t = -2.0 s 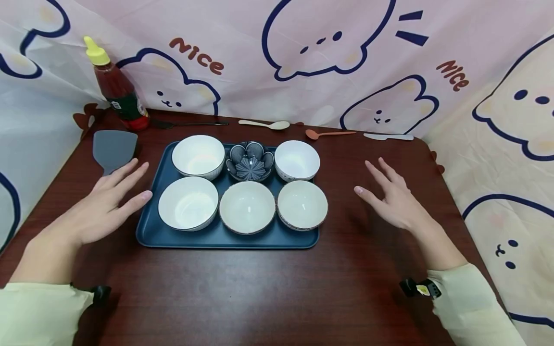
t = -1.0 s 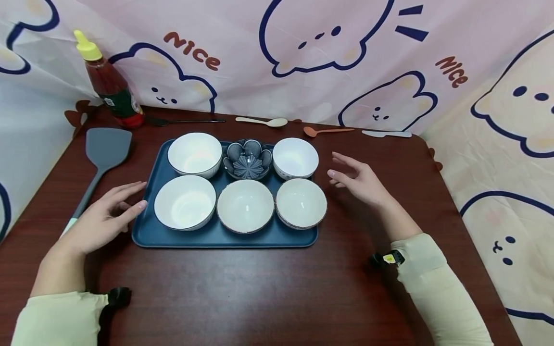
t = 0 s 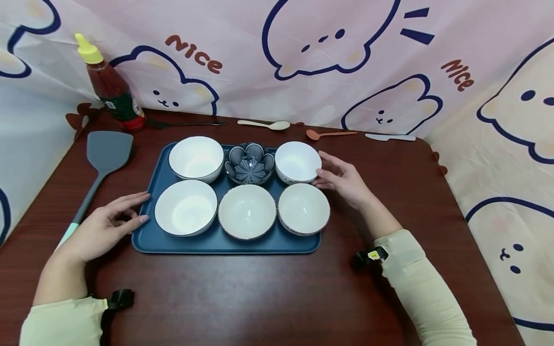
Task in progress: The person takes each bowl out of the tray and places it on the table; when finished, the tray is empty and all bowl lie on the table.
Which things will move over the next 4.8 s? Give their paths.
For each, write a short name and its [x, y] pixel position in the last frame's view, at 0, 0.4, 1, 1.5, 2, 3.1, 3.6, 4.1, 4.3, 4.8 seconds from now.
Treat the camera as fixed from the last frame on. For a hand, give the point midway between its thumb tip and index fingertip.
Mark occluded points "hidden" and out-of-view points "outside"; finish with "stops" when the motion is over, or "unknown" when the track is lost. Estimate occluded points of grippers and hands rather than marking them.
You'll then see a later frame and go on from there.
small white patterned bowl: [298, 162] [298, 162] [300, 160] [324, 153] [333, 153] stops
right hand: [312, 162] [311, 160] [314, 158] [339, 151] [346, 152] [351, 155] [351, 165] [330, 192] [322, 198] [315, 201]

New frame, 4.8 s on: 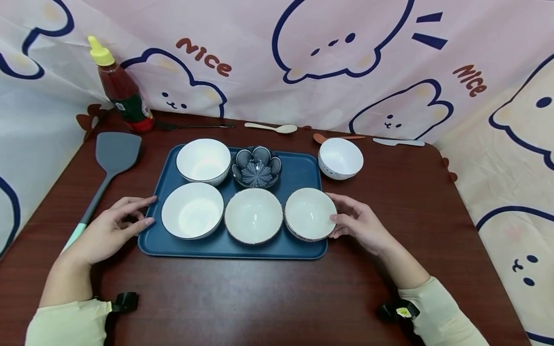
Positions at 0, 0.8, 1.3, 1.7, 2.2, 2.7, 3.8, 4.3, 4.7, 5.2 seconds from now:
cream bowl with brown rim: [311, 214] [332, 206] [360, 195] [378, 179] [388, 165] [384, 163] stops
right hand: [322, 205] [345, 199] [374, 191] [393, 178] [402, 165] [396, 162] [409, 166] [387, 165] [353, 168] [305, 169]

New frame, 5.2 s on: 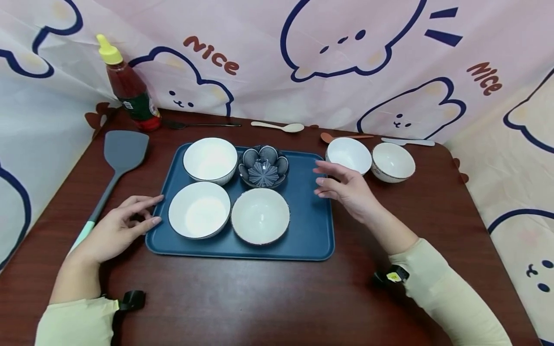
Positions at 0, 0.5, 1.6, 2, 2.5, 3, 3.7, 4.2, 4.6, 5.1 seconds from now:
dark blue flower-shaped bowl: [263, 167] [263, 167] [273, 164] [292, 165] [323, 181] [351, 201] [355, 202] [353, 200] [352, 199] [346, 196]
right hand: [313, 169] [284, 164] [286, 158] [309, 159] [339, 174] [366, 192] [368, 194] [366, 191] [367, 192] [384, 179]

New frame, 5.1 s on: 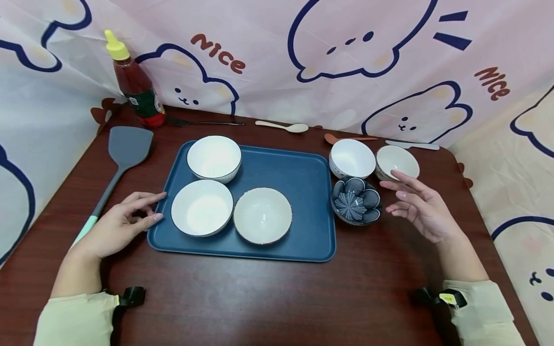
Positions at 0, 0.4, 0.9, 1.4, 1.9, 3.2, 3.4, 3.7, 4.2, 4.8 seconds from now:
larger cream bowl with speckled rim: [262, 215] [262, 215] [262, 215] [262, 215] [262, 216] [331, 209] [347, 207] [373, 205] [408, 203] [418, 202]
right hand: [388, 182] [358, 186] [309, 194] [278, 203] [277, 203] [347, 195] [363, 194] [389, 196] [426, 196] [436, 197]

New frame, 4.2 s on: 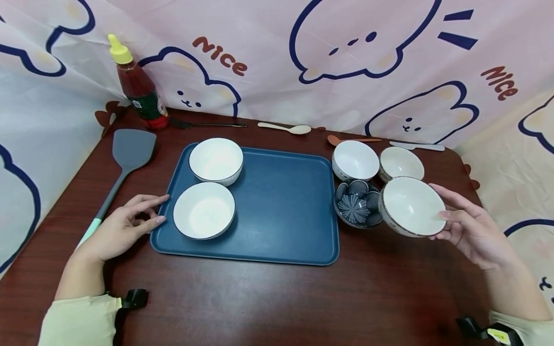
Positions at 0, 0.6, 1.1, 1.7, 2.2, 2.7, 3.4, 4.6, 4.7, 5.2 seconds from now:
right hand: [431, 199] [441, 199] [427, 203] [431, 202] [431, 190] [377, 186] [309, 174] [235, 159] [233, 157] [234, 154]

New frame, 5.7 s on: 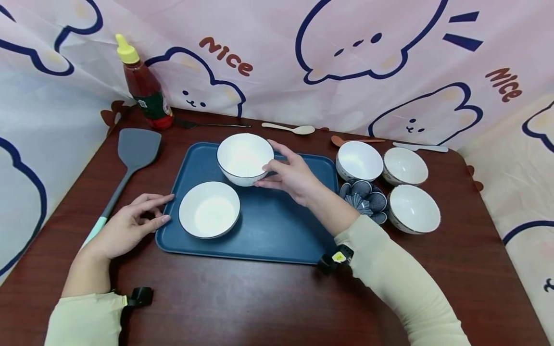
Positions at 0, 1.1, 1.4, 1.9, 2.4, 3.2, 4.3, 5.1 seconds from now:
white bowl with black rim: [245, 159] [293, 202] [314, 219] [355, 250] [372, 258] [376, 260] stops
right hand: [260, 153] [309, 192] [329, 207] [366, 230] [381, 238] [383, 241] [401, 235] [330, 214]

